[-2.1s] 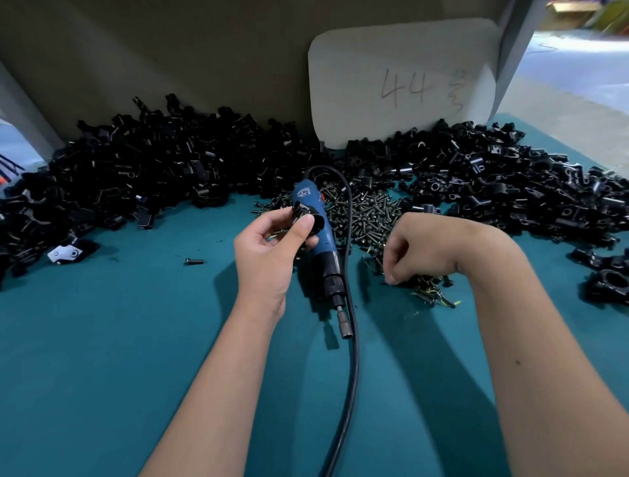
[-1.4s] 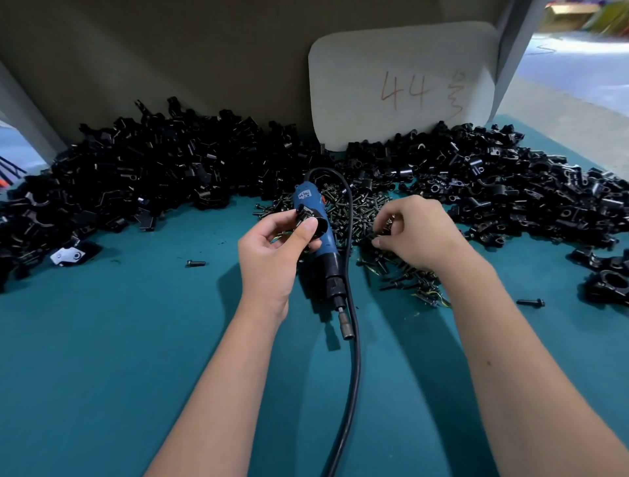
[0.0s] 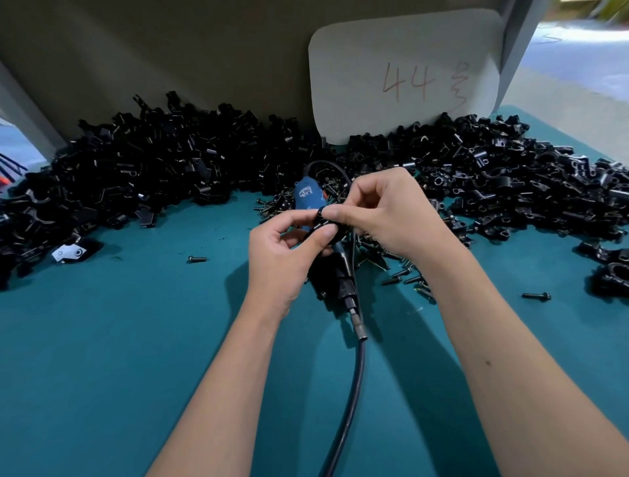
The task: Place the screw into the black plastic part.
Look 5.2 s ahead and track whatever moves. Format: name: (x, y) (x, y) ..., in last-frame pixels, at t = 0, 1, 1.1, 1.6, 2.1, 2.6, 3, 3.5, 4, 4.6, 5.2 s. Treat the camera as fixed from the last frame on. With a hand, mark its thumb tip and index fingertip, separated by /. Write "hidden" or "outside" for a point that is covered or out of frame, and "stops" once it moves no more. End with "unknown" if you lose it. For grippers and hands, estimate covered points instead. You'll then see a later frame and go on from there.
blue electric screwdriver: (333, 258) (333, 258) (333, 258) (333, 258) (333, 258) (333, 258) (333, 258) (333, 258) (333, 258) (333, 258) (329, 239)
black plastic clamp: (325, 230) (302, 218) (303, 219) (297, 229) (296, 232) (307, 221) (304, 222) (308, 222) (314, 221) (313, 224) (268, 230)
small dark screw: hidden (334, 192) (325, 187) (308, 203) (305, 207) (320, 194) hidden hidden hidden hidden hidden
left hand: (333, 229)/(326, 216) (312, 218)/(301, 208) (316, 219)/(306, 208) (310, 221)/(303, 211) (279, 206)/(294, 211) (294, 209)/(309, 207) (298, 207)/(314, 205) (303, 209)/(312, 207) (315, 212)/(311, 206) (321, 226)/(316, 213) (261, 198)/(266, 218)
right hand: (324, 208)/(352, 222) (346, 194)/(334, 185) (332, 191)/(329, 185) (316, 209)/(310, 197) (314, 212)/(307, 203) (327, 198)/(320, 198) (313, 197)/(323, 203) (315, 189)/(341, 206) (317, 195)/(320, 203) (309, 182)/(336, 229) (311, 224)/(333, 233)

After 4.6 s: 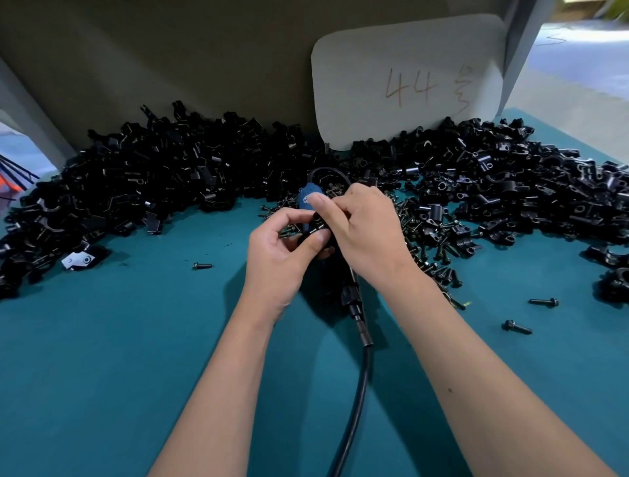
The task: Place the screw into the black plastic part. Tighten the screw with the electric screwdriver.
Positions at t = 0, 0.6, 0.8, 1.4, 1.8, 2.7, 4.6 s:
blue electric screwdriver: (339, 264) (336, 246) (356, 212) (399, 184) (445, 187) (448, 182) hidden
black plastic clamp: (316, 231) (272, 237) (268, 239) (283, 239) (291, 254) (302, 253) (287, 248)
left hand: (325, 233)/(320, 220) (265, 205)/(270, 225) (263, 216)/(270, 228) (301, 229)/(290, 241) (307, 251)/(292, 255) (318, 242)/(309, 259) (302, 240)/(290, 259)
right hand: (312, 190)/(339, 236) (315, 230)/(336, 239) (347, 184)/(346, 208) (363, 167)/(378, 179) (403, 161)/(427, 173) (453, 131)/(438, 160) unknown

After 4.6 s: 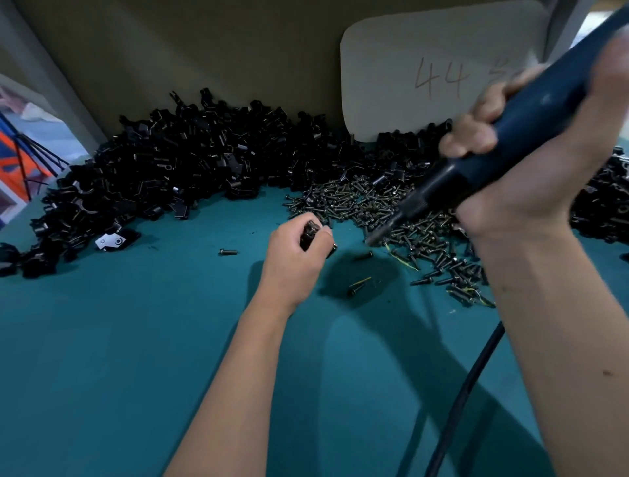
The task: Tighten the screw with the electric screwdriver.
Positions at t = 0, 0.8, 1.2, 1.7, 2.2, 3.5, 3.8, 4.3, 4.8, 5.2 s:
blue electric screwdriver: hidden (473, 190) (483, 198) (483, 199) (478, 200) (447, 192) (445, 192) (453, 181) (473, 181) (437, 202)
black plastic clamp: (313, 237) (340, 250) (329, 244) (332, 242) (336, 243) (318, 236) (315, 233) (313, 228) (330, 237) (265, 228)
left hand: (330, 229)/(316, 248) (377, 253)/(340, 258) (354, 245)/(322, 253) (360, 242)/(327, 252) (367, 242)/(330, 249) (339, 232)/(314, 242) (329, 231)/(310, 237) (332, 224)/(308, 233) (357, 239)/(324, 248) (248, 197)/(261, 230)

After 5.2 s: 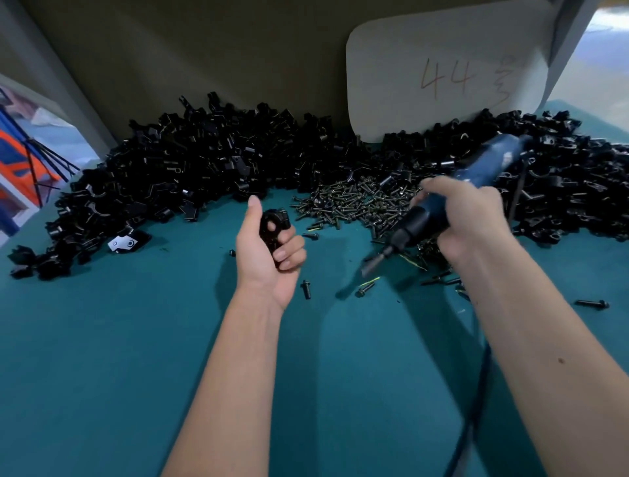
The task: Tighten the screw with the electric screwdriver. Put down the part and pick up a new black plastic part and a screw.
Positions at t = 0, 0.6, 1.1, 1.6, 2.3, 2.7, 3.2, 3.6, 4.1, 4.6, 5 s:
blue electric screwdriver: (447, 202) (411, 209) (398, 255) (396, 266) stops
black plastic clamp: (274, 229) (293, 234) (329, 215) outside outside outside hidden hidden hidden hidden hidden
black plastic clamp half: hidden hidden hidden hidden (501, 231) (402, 227) (290, 222) (331, 205) (401, 175) (397, 196) (395, 203)
left hand: (258, 199)/(271, 231) (282, 206)/(292, 232) (325, 182)/(333, 219) (614, 275)/outside (471, 243)/(480, 223) (420, 197)/(440, 189) (267, 208)/(260, 189) (278, 187)/(299, 186) (324, 208)/(313, 220) (359, 241)/(332, 191) (326, 205)/(339, 192)
right hand: (418, 184)/(440, 183) (388, 190)/(404, 191) (386, 177)/(386, 182) outside (504, 243)/(486, 216) (473, 174)/(461, 191) (301, 220)/(293, 203) (310, 166)/(320, 206) (381, 166)/(376, 191) (404, 163)/(371, 163) (390, 176)/(379, 183)

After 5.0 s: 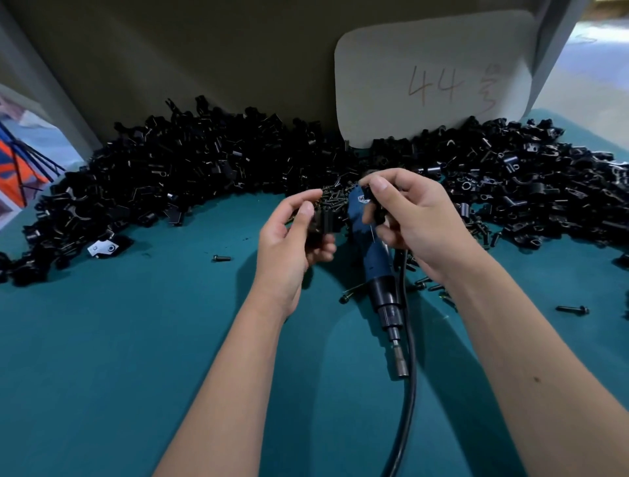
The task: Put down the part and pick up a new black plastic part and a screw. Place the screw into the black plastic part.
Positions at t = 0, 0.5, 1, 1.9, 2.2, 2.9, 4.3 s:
black plastic clamp half: (320, 224) (325, 214) (314, 224) (303, 219) (311, 223) (335, 229) (324, 228)
black plastic clamp half: (379, 208) (352, 205) (326, 208) (314, 211) (318, 218) (345, 220) (333, 220)
small dark screw: hidden hidden hidden hidden hidden (380, 190) (326, 207)
left hand: (310, 210)/(323, 197) (325, 213)/(333, 203) (309, 209)/(323, 210) (302, 207)/(307, 204) (313, 212)/(313, 207) (339, 222)/(333, 209) (324, 215)/(333, 210)
right hand: (374, 182)/(363, 188) (348, 219)/(346, 189) (327, 219)/(326, 195) (329, 212)/(322, 196) (444, 231)/(425, 209) (395, 193)/(376, 188) (332, 214)/(325, 196)

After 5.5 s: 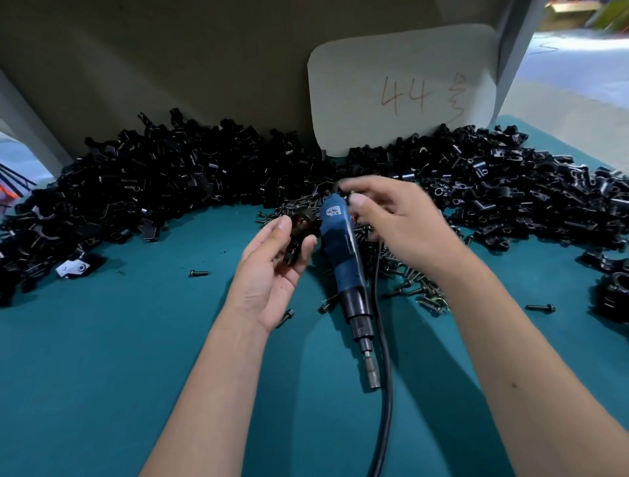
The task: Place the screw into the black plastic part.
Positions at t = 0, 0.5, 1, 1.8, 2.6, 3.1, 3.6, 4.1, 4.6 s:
blue electric screwdriver: (350, 276) (350, 276) (350, 276) (350, 276) (350, 276) (350, 276) (350, 278) (392, 203) (441, 204)
black plastic clamp half: (296, 239) (299, 243) (299, 246) (309, 246) (297, 247) (294, 243) (283, 254) (287, 251) (300, 275)
black plastic clamp half: (304, 226) (309, 233) (310, 235) (319, 241) (308, 238) (305, 234) (291, 244) (294, 245) (305, 272)
small dark screw: hidden hidden (398, 239) (330, 220) (306, 223) hidden hidden hidden (313, 268)
left hand: (289, 221)/(299, 220) (298, 229)/(305, 227) (309, 235)/(307, 228) (323, 245)/(308, 231) (311, 239)/(315, 226) (307, 235)/(309, 228) (281, 221)/(290, 236) (282, 230)/(280, 244) (304, 261)/(296, 270)
right hand: (351, 201)/(336, 187) (409, 251)/(406, 256) (400, 234)/(420, 251) (337, 219)/(332, 223) (308, 218)/(323, 228) (315, 203)/(343, 230) (324, 250)/(357, 245) (397, 150)/(385, 170) (435, 156)/(441, 175)

